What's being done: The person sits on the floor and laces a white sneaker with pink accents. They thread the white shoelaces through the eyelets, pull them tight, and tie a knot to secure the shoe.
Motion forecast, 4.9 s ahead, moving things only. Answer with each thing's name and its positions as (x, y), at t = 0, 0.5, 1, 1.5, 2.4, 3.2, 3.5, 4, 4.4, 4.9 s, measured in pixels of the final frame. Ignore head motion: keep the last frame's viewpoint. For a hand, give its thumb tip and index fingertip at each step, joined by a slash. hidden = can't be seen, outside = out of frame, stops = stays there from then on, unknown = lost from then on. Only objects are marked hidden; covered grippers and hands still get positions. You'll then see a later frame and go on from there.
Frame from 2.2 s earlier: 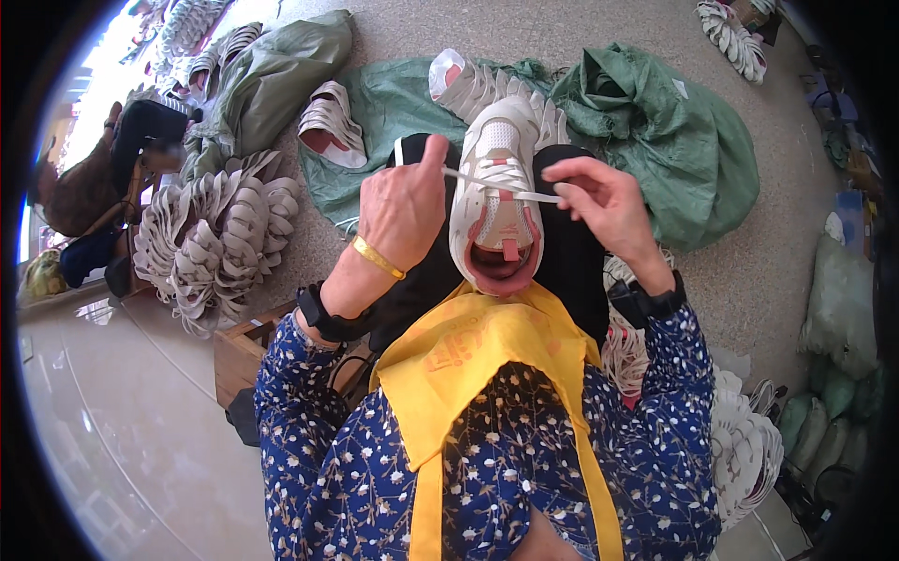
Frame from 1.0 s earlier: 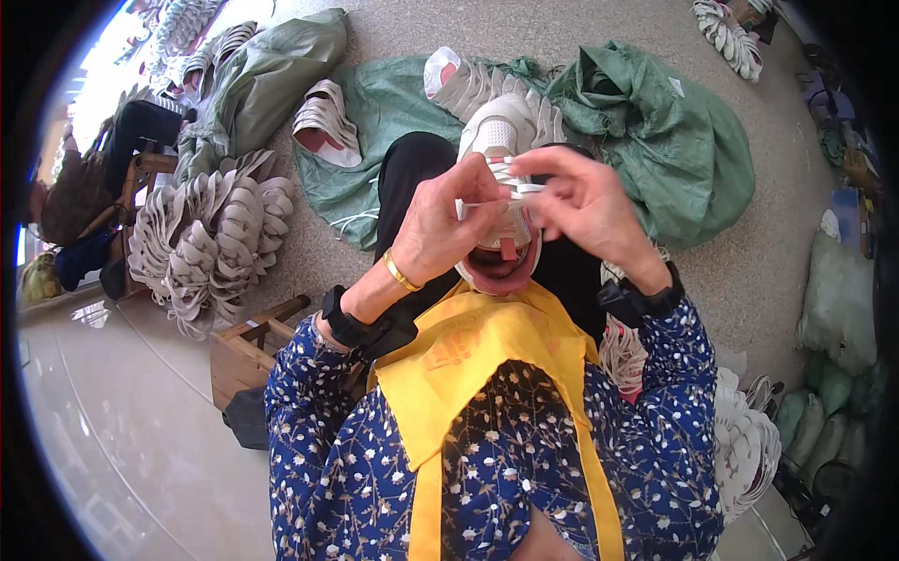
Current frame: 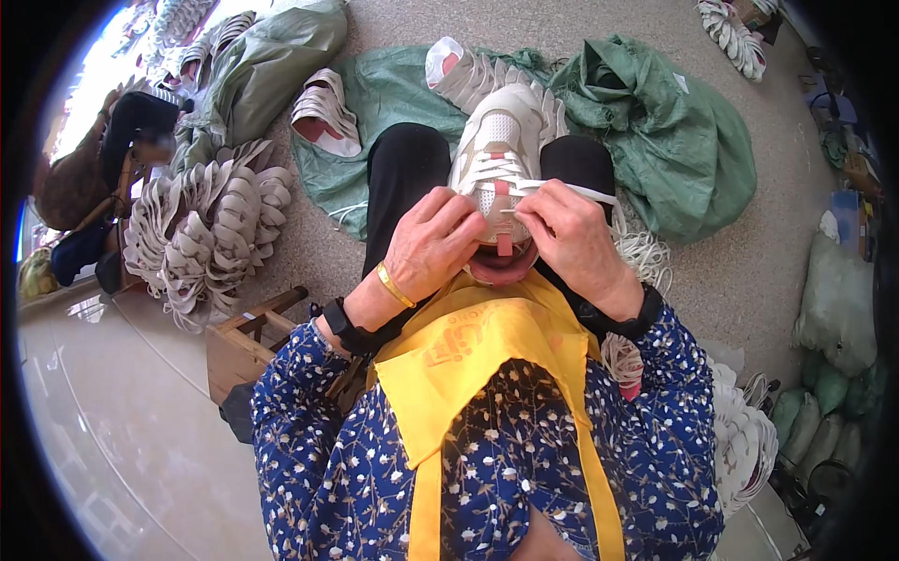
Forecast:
left hand: (471, 241)/(477, 227) (487, 244)/(489, 230) (491, 249)/(493, 239) (489, 250)/(491, 243) (481, 195)/(477, 190) (467, 189)/(457, 190) (318, 203)/(311, 207) (305, 229)/(292, 215) (455, 202)/(449, 202) (363, 224)/(355, 219)
right hand: (524, 216)/(528, 213) (528, 204)/(534, 202) (527, 199)/(530, 199) (518, 194)/(526, 199) (512, 190)/(509, 194) (555, 196)/(560, 190) (599, 190)/(603, 178) (556, 201)/(551, 191) (571, 200)/(573, 192) (653, 200)/(652, 191)

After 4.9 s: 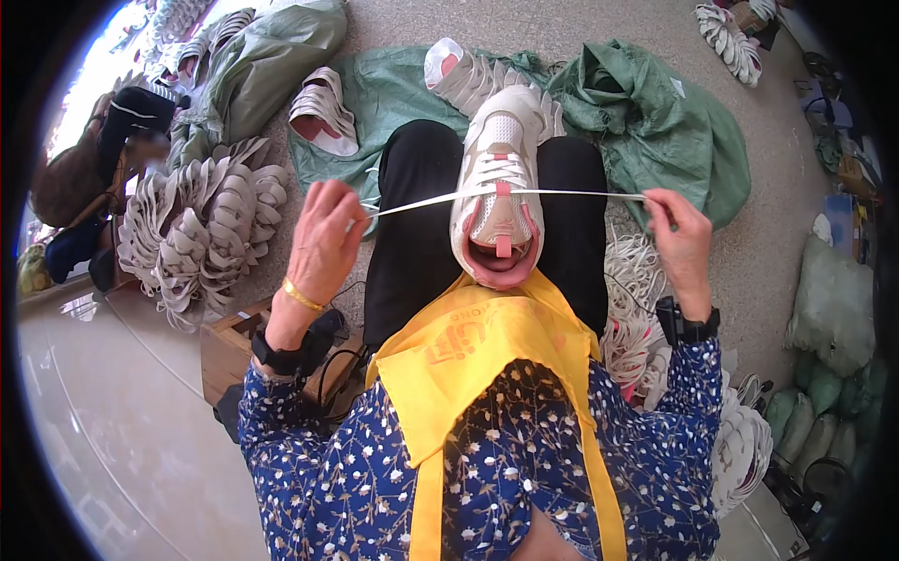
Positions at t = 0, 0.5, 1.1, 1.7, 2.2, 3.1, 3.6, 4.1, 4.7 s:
left hand: (364, 221)/(356, 215) (253, 238)/(246, 239) (219, 231)/(214, 228) (233, 51)/(234, 52) (448, 213)/(436, 212) (453, 201)/(443, 202) (460, 191)/(452, 193) (469, 197)/(458, 193) (475, 201)/(462, 189)
right hand: (652, 201)/(652, 193) (700, 238)/(696, 232) (696, 231)/(695, 235) (723, 105)/(711, 96) (556, 191)/(552, 186) (543, 197)/(545, 193) (540, 203)/(545, 195) (537, 218)/(549, 202) (541, 219)/(535, 203)

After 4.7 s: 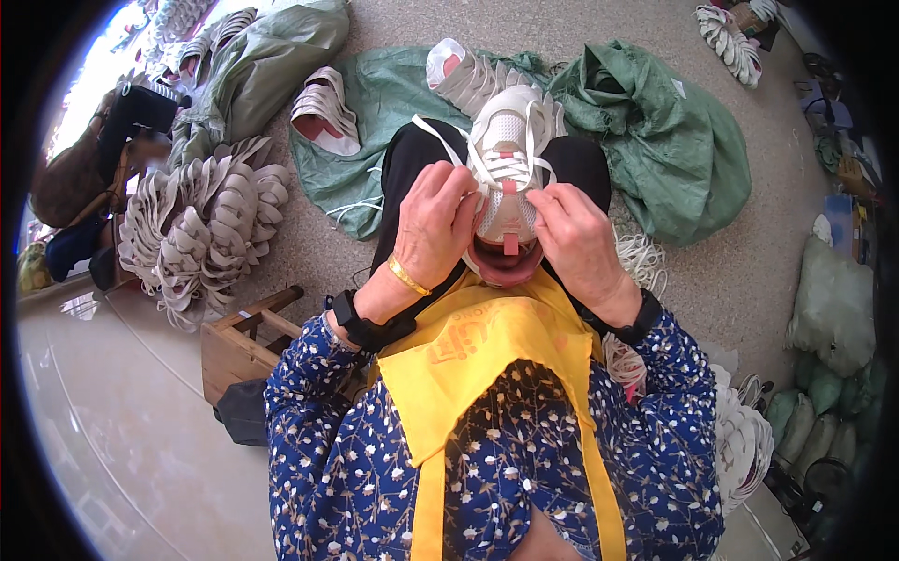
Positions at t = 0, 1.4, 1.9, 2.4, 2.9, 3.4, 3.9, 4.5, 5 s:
white sneaker with pink accents: (507, 187) (506, 149) (508, 184) stops
white shoelace: (507, 170) (498, 159) (501, 189) (557, 226) (508, 196) stops
left hand: (477, 200)/(464, 187) (474, 201)/(470, 192) (466, 201)/(463, 192) (530, 221)/(536, 209) (375, 185)/(374, 210) (446, 194)/(428, 186) (475, 190)/(472, 179) (458, 187)/(455, 174) (450, 184)/(449, 170)
right hand: (543, 218)/(537, 201) (491, 195)/(495, 192) (603, 308)/(619, 308) (593, 235)/(603, 240) (667, 241)/(667, 259) (580, 209)/(584, 202) (549, 188)/(552, 184) (552, 178)/(555, 183) (547, 164)/(553, 160)

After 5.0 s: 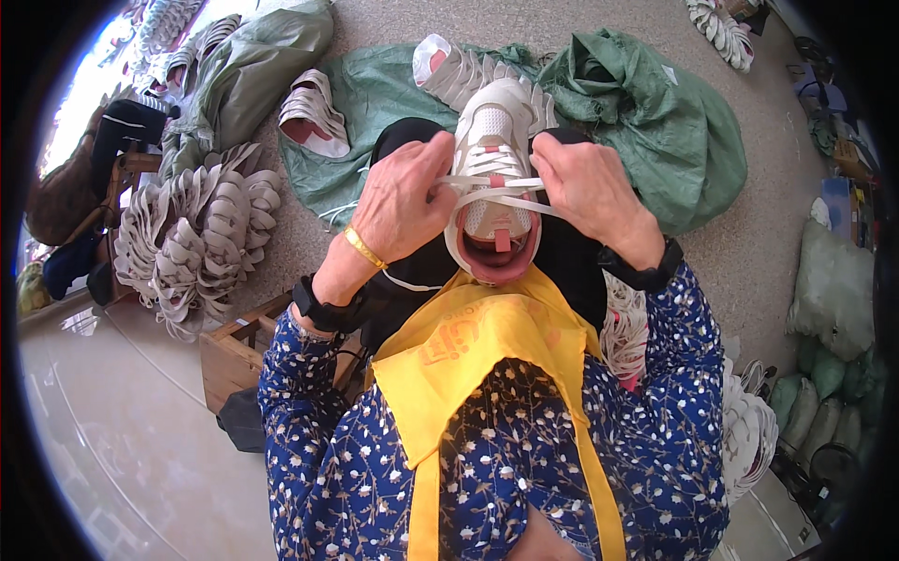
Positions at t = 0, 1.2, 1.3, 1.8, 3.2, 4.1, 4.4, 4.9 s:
left hand: (438, 182)/(437, 168) (364, 248)/(356, 247) (356, 252)/(349, 251) (300, 258)/(293, 256) (451, 212)/(443, 212) (441, 205)/(438, 202) (445, 206)/(438, 205) (454, 207)/(445, 205)
right hand: (538, 158)/(544, 153) (651, 219)/(647, 212) (658, 222)/(652, 214) (668, 215)/(663, 214) (550, 198)/(549, 194) (538, 204)/(543, 194) (550, 217)/(553, 215) (568, 218)/(577, 217)

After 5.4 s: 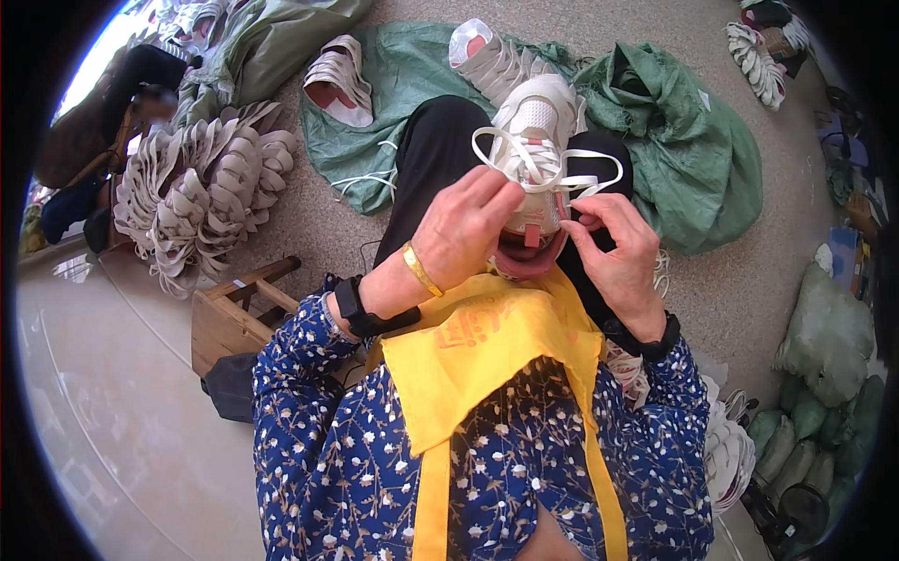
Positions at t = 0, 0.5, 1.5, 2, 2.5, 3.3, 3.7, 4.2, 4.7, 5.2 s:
white shoelace: (538, 170) (535, 168) (535, 163) (533, 159) (535, 173) (536, 178) (528, 180) (528, 182) (527, 180) (519, 161)
left hand: (507, 208)/(511, 205) (493, 193)/(488, 188) (495, 198)/(497, 189) (490, 196)/(490, 185) (488, 197)/(492, 186) (488, 177)/(479, 183) (461, 167)/(462, 180) (458, 175)/(460, 186) (485, 235)/(465, 229) (512, 268)/(513, 238)
right hand: (568, 223)/(580, 206) (568, 221)/(575, 205) (563, 207)/(567, 204) (518, 208)/(517, 197) (569, 247)/(570, 245) (583, 191)/(582, 195) (592, 216)/(586, 223) (599, 205)/(584, 207) (563, 226)/(576, 213) (562, 195)/(569, 192)

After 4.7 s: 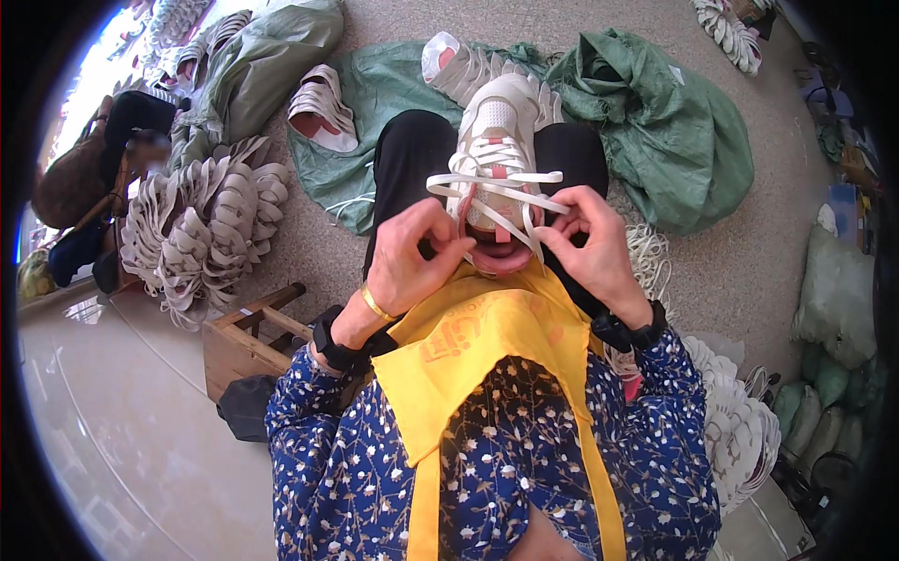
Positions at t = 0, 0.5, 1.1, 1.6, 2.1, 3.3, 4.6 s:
white sneaker with pink accents: (497, 175) (494, 168) (460, 160) (476, 172) (465, 165) (435, 5) (431, 112)
white shoelace: (497, 182) (485, 165) (419, 148) (425, 168) (402, 173) (387, 29) (428, 120)
left hand: (463, 242)/(441, 239) (495, 271)/(490, 241) (428, 230)/(420, 190) (441, 262)/(434, 231) (435, 261)/(428, 223) (448, 111)/(427, 75) (449, 199)/(428, 178)
right hand: (540, 223)/(552, 208) (533, 192)/(540, 188) (524, 244)/(526, 219) (511, 235)/(516, 194) (503, 186)/(484, 163) (456, 28)/(453, 15) (520, 95)/(511, 94)

